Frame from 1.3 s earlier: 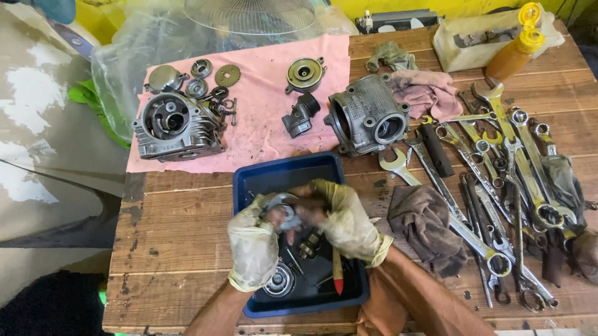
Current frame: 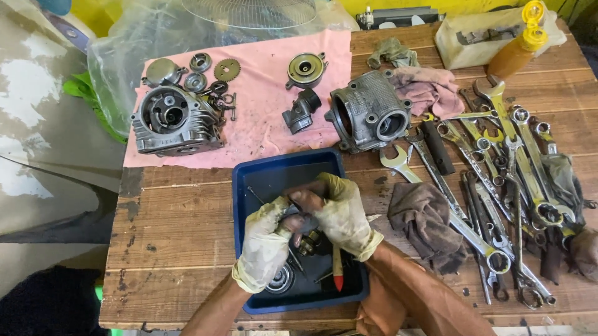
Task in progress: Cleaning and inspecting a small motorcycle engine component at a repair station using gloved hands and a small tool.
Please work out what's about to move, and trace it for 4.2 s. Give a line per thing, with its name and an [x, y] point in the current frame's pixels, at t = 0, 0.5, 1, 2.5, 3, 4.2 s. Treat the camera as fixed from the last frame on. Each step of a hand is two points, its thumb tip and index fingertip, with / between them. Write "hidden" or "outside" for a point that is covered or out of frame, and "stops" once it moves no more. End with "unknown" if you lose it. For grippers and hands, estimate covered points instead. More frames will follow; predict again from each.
round silver metal engine part: [297, 217] [280, 195] [291, 208] [288, 209] [288, 210] [300, 220]
folded brown sandpaper strip: [305, 189] [314, 185] [300, 187] [311, 195] [311, 202] [309, 193]
left hand: [302, 217]/[303, 207] [283, 199]/[274, 189] [299, 214]/[291, 197] [294, 216]/[291, 198] [288, 211]/[292, 199] [305, 224]/[303, 215]
right hand: [297, 193]/[302, 196] [310, 191]/[302, 179] [298, 190]/[288, 189] [299, 197]/[295, 195] [301, 205]/[291, 202] [293, 199]/[289, 193]

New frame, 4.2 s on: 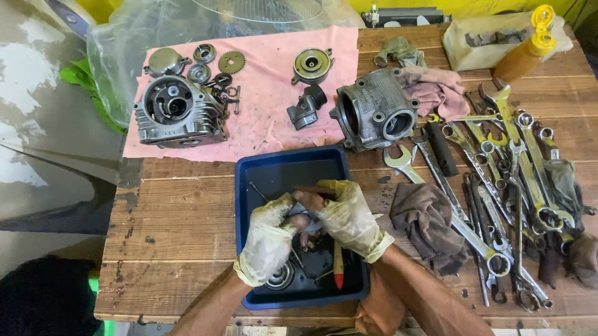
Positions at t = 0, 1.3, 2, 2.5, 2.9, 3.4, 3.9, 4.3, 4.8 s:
round silver metal engine part: [304, 217] [299, 212] [291, 193] [285, 195] [294, 205] [297, 209] [299, 214] [298, 213] [294, 209]
folded brown sandpaper strip: [314, 189] [317, 193] [319, 193] [313, 186] [305, 186] [301, 187] [301, 190] stops
left hand: [308, 220]/[307, 212] [297, 209]/[297, 203] [299, 192]/[293, 173] [296, 191]/[289, 176] [298, 207]/[297, 197] [299, 211]/[298, 194] [305, 219]/[303, 206] [301, 216]/[297, 205] [301, 213]/[299, 198]
right hand: [299, 195]/[293, 188] [298, 195]/[301, 205] [298, 195]/[300, 180] [301, 189]/[296, 181] [300, 194]/[295, 185] [303, 194]/[305, 191] [301, 196]/[310, 197] [302, 193]/[306, 195] [301, 196]/[300, 191]

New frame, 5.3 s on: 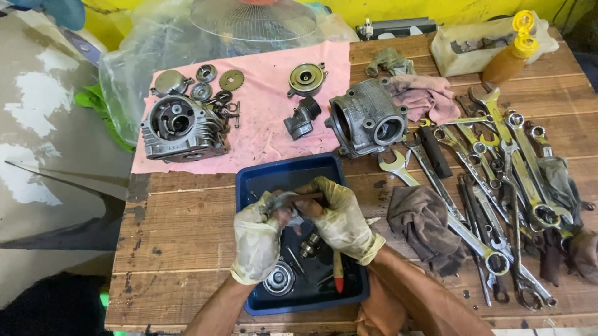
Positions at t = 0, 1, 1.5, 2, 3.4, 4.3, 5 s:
round silver metal engine part: [286, 208] [280, 204] [285, 206] [280, 206] [285, 210] [277, 206] [290, 223]
folded brown sandpaper strip: [305, 196] [302, 205] [300, 190] [304, 190] [308, 193] [301, 209] [298, 202]
left hand: [299, 210]/[298, 198] [279, 208]/[278, 202] [294, 211]/[292, 196] [292, 208]/[291, 201] [290, 211]/[295, 204] [280, 216]/[280, 205] [298, 224]/[298, 219]
right hand: [289, 198]/[292, 195] [294, 211]/[284, 188] [297, 199]/[293, 192] [294, 196]/[289, 188] [290, 194]/[302, 209] [293, 207]/[286, 196] [283, 207]/[294, 216]

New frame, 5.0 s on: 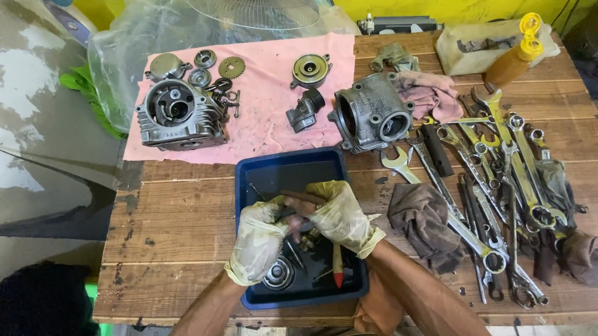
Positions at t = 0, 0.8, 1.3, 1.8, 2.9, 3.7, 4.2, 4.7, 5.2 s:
round silver metal engine part: [295, 217] [294, 203] [299, 208] [290, 192] [293, 201] [309, 206] [306, 211] [292, 195] [300, 194]
folded brown sandpaper strip: [303, 196] [312, 189] [317, 186] [312, 185] [312, 196] [326, 175] [324, 186] [324, 193] [323, 183]
left hand: [303, 218]/[303, 213] [301, 200]/[293, 184] [302, 208]/[305, 193] [285, 191]/[286, 179] [288, 197]/[293, 187] [300, 201]/[305, 188] [298, 207]/[303, 199] [284, 197]/[285, 184] [297, 199]/[296, 183]
right hand: [287, 200]/[299, 210] [298, 195]/[295, 191] [301, 187]/[311, 192] [302, 196]/[296, 170] [294, 197]/[294, 181] [313, 174]/[314, 186] [303, 189]/[322, 193] [305, 198]/[297, 178] [312, 187]/[304, 172]

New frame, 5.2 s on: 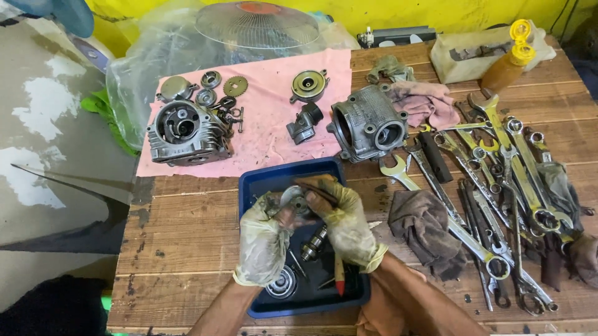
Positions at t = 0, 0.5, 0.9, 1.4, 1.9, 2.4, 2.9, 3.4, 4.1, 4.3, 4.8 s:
round silver metal engine part: [296, 203] [286, 203] [301, 216] [299, 214] [296, 213] [296, 198] [286, 210] [276, 216] [280, 220] [276, 221] [282, 232]
folded brown sandpaper strip: [318, 191] [308, 194] [310, 188] [317, 199] [316, 202] [319, 199] [310, 194] [309, 194] [292, 220] [316, 194] [298, 215]
left hand: [293, 208]/[293, 193] [285, 204]/[288, 193] [300, 212]/[301, 205] [300, 218]/[303, 201] [307, 212]/[302, 193] [292, 199]/[288, 189] [261, 185]/[288, 172] [263, 187]/[291, 178] [264, 188]/[290, 192] [252, 182]/[282, 187] [268, 199]/[279, 217]
right hand: [306, 195]/[300, 182] [300, 201]/[291, 188] [295, 191]/[312, 200] [302, 199]/[307, 201] [299, 202]/[299, 192] [294, 193]/[294, 184] [302, 200]/[297, 192] [294, 198]/[298, 187] [281, 212]/[287, 214] [298, 198]/[297, 193] [287, 221]/[292, 214]

